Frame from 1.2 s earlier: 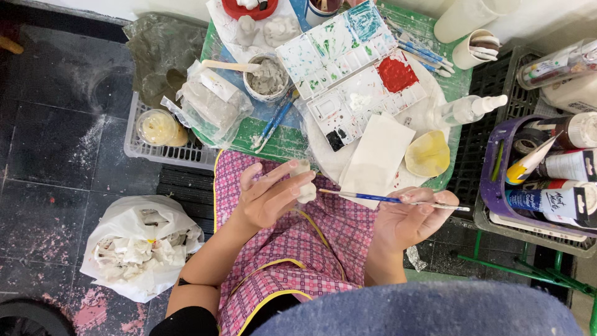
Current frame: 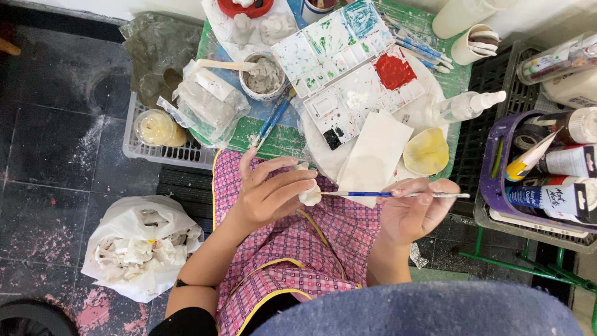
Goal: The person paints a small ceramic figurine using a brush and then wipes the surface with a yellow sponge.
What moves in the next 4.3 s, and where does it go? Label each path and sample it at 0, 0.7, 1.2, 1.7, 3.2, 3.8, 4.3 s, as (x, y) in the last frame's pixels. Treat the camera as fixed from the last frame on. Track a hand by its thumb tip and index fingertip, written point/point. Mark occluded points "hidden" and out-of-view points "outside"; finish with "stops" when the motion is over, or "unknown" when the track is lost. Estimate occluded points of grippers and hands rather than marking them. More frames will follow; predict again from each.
small white ceramic figurine: (308, 188) (293, 168) (295, 161) (293, 168) stops
blue-handled paintbrush: (392, 194) outside (595, 34) (372, 211) (372, 219) (386, 210) (383, 210)
left hand: (306, 190)/(310, 181) (285, 169)/(283, 157) (293, 167)/(285, 153) (295, 172)/(281, 162) (295, 173)/(275, 170) (297, 176)/(271, 166) (301, 181)/(267, 158)
right hand: (428, 197)/(431, 188) outside outside (403, 232)/(399, 214) (400, 241)/(400, 225) (417, 232)/(418, 218) (410, 230)/(413, 216)

